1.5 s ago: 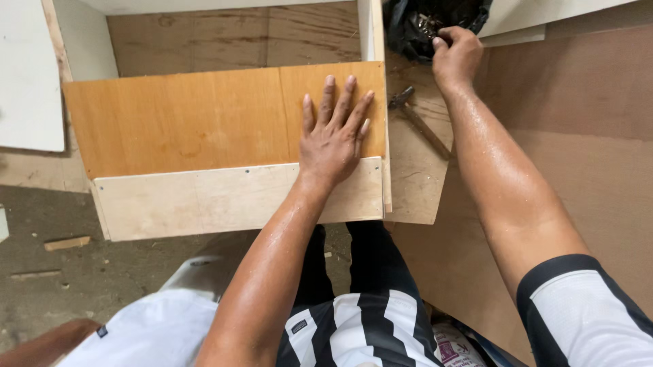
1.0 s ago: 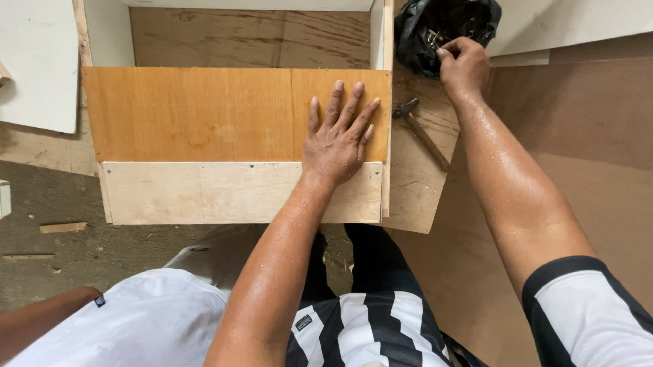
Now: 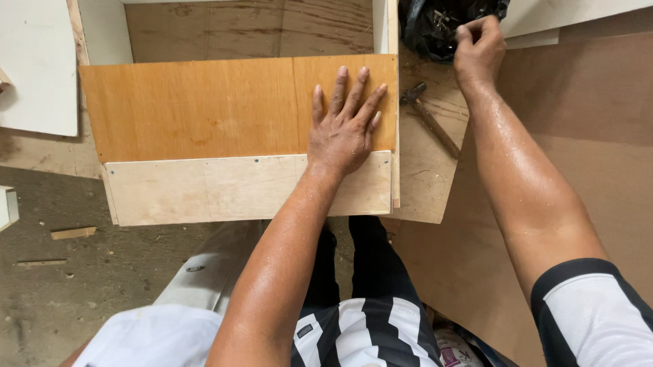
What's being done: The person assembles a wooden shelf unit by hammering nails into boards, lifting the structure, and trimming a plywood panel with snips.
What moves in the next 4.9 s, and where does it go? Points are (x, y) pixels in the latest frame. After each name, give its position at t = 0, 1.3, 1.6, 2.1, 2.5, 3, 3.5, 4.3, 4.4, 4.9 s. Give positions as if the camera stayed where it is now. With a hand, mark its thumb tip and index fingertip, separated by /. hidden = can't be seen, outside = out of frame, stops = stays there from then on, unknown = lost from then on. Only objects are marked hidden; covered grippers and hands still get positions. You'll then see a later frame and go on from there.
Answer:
small hammer with wooden handle: (430, 120) (430, 120) (430, 120) (430, 120) (430, 120) (437, 111) (441, 162) (425, 160) (436, 165) (432, 168)
small metal nail: (466, 25) (400, 136) (401, 139) (398, 139) (398, 141) (395, 140) (395, 140) hidden hidden hidden
right hand: (463, 27)/(467, 29) (403, 136)/(402, 133) (405, 137)/(405, 137) (403, 139)/(403, 137) (399, 139)/(402, 137) (438, 121)/(452, 116) (446, 177)/(451, 156) (437, 177)/(440, 155) (444, 182)/(451, 160) (437, 180)/(444, 160)

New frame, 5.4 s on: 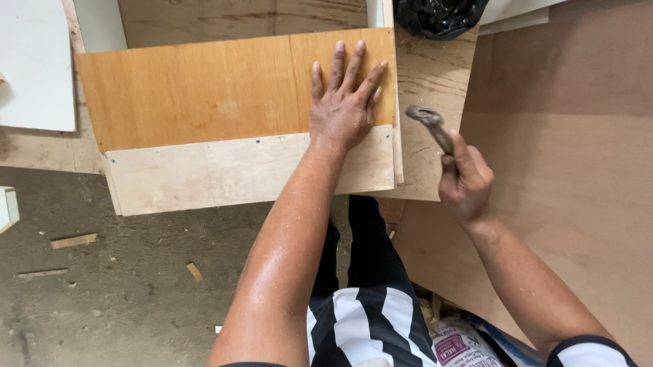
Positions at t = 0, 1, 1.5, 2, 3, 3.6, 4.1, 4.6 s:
small hammer with wooden handle: (440, 135) (437, 101) (432, 107) (427, 113) stops
left hand: (377, 91)/(384, 63) (348, 63)/(332, 26) (336, 36)/(320, 41) (327, 52)/(307, 57) (326, 50)/(305, 58) (327, 50)/(306, 59) (327, 51)/(307, 60) (329, 50)/(311, 58)
right hand: (443, 149)/(451, 126) (440, 121)/(446, 101) (425, 48)/(433, 33) (447, 22)/(450, 19) (462, 24)/(462, 13) (446, 32)/(448, 28) (451, 25)/(451, 30) (447, 25)/(448, 24)

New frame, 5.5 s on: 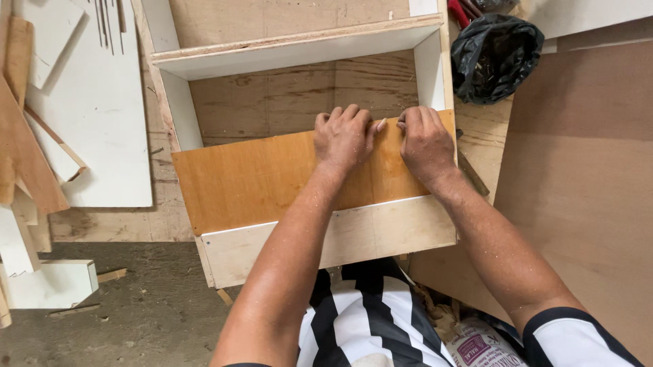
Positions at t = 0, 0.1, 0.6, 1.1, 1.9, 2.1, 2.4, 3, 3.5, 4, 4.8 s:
small hammer with wooden handle: (469, 169) (469, 169) (469, 169) (469, 169) (469, 169) (469, 169) (469, 169) (469, 169) (469, 169) (469, 169) (478, 132)
small metal nail: (436, 115) (431, 118) (405, 131) (395, 142) (397, 143) (397, 139) (390, 133) (392, 124) stops
left hand: (382, 125)/(365, 125) (384, 132)/(364, 126) (390, 149)/(373, 136) (388, 151)/(368, 143) (388, 152)/(368, 140) (388, 148)/(369, 136) (386, 143)/(375, 128) (388, 136)/(382, 116) (390, 134)/(383, 116) (390, 132)/(385, 115) (389, 121)/(383, 122)
right hand: (403, 122)/(406, 120) (406, 124)/(408, 123) (412, 131)/(413, 130) (402, 142)/(403, 140) (405, 142)/(407, 140) (404, 139)/(405, 136) (398, 133)/(398, 132) (396, 123)/(398, 122) (399, 123)/(399, 123) (397, 125)/(399, 123) (473, 144)/(475, 144)

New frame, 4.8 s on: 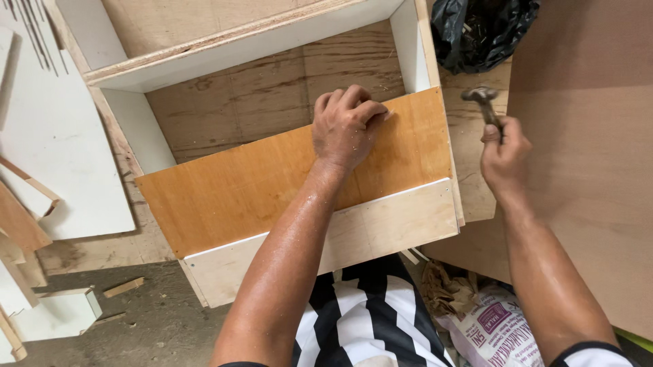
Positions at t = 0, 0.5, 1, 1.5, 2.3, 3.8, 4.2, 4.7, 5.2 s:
small hammer with wooden handle: (489, 114) (423, 128) (421, 128) (432, 130) (432, 131) (421, 127) (415, 127) (484, 118) (472, 127)
left hand: (386, 114)/(379, 116) (385, 117)/(379, 117) (387, 117)/(381, 115) (387, 134)/(371, 108) (390, 132)/(371, 110) (391, 128)/(370, 108) (391, 126)/(373, 106) (385, 124)/(373, 105) (329, 128)/(312, 129)
right hand: (484, 127)/(486, 126) (430, 144)/(431, 118) (429, 144)/(430, 119) (433, 144)/(437, 120) (437, 146)/(440, 119) (427, 144)/(433, 116) (424, 142)/(428, 115) (474, 122)/(482, 104) (480, 47)/(481, 43)

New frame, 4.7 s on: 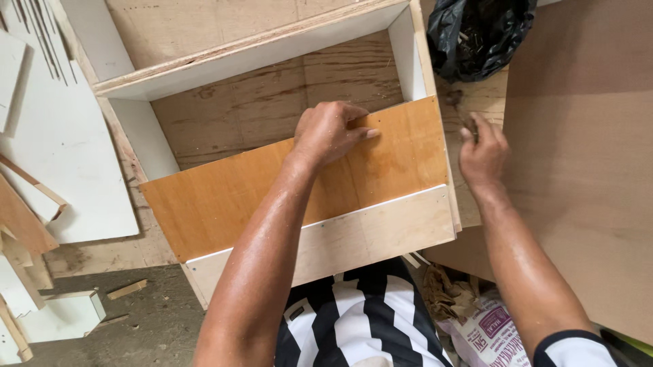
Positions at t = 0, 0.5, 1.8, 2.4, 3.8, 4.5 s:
small hammer with wooden handle: (472, 127) (462, 138) stops
small metal nail: hidden hidden hidden (478, 56) (303, 150) (306, 150)
left hand: (375, 137)/(363, 118) (321, 142)/(305, 143) (292, 146)/(284, 147) (287, 147)/(284, 151) (291, 148)/(288, 149) (296, 147)/(290, 148)
right hand: (464, 131)/(471, 113) (468, 57)/(468, 54) (483, 55)/(488, 52) (493, 50)/(496, 39) (313, 150)/(310, 151) (313, 152)/(312, 151)

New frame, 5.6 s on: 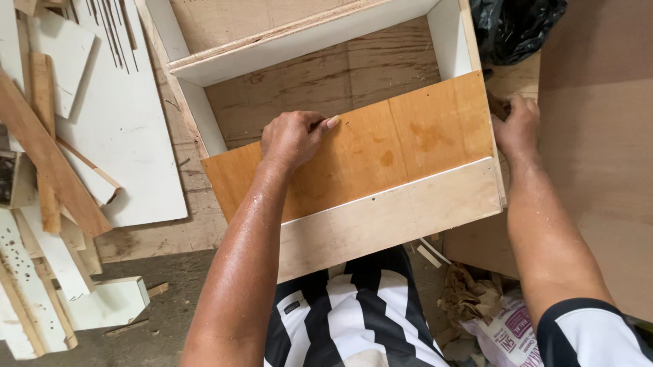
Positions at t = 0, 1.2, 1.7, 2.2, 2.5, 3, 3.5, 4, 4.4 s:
small hammer with wooden handle: (500, 106) (377, 145) (371, 146) (372, 147) (366, 144) (375, 145) (370, 138) (502, 100) (470, 111)
left hand: (336, 121)/(325, 123) (335, 123)/(327, 125) (337, 124)/(329, 126) (337, 123)/(330, 126) (339, 123)/(332, 125) (338, 123)/(329, 124) (339, 122)/(330, 123) (364, 104)/(331, 119) (388, 90)/(356, 111)
right hand: (489, 114)/(504, 105) (381, 164)/(386, 141) (379, 169)/(386, 144) (379, 170)/(384, 143) (377, 168)/(380, 143) (381, 166)/(385, 141) (379, 161)/(382, 138) (501, 114)/(509, 106) (484, 41)/(488, 34)

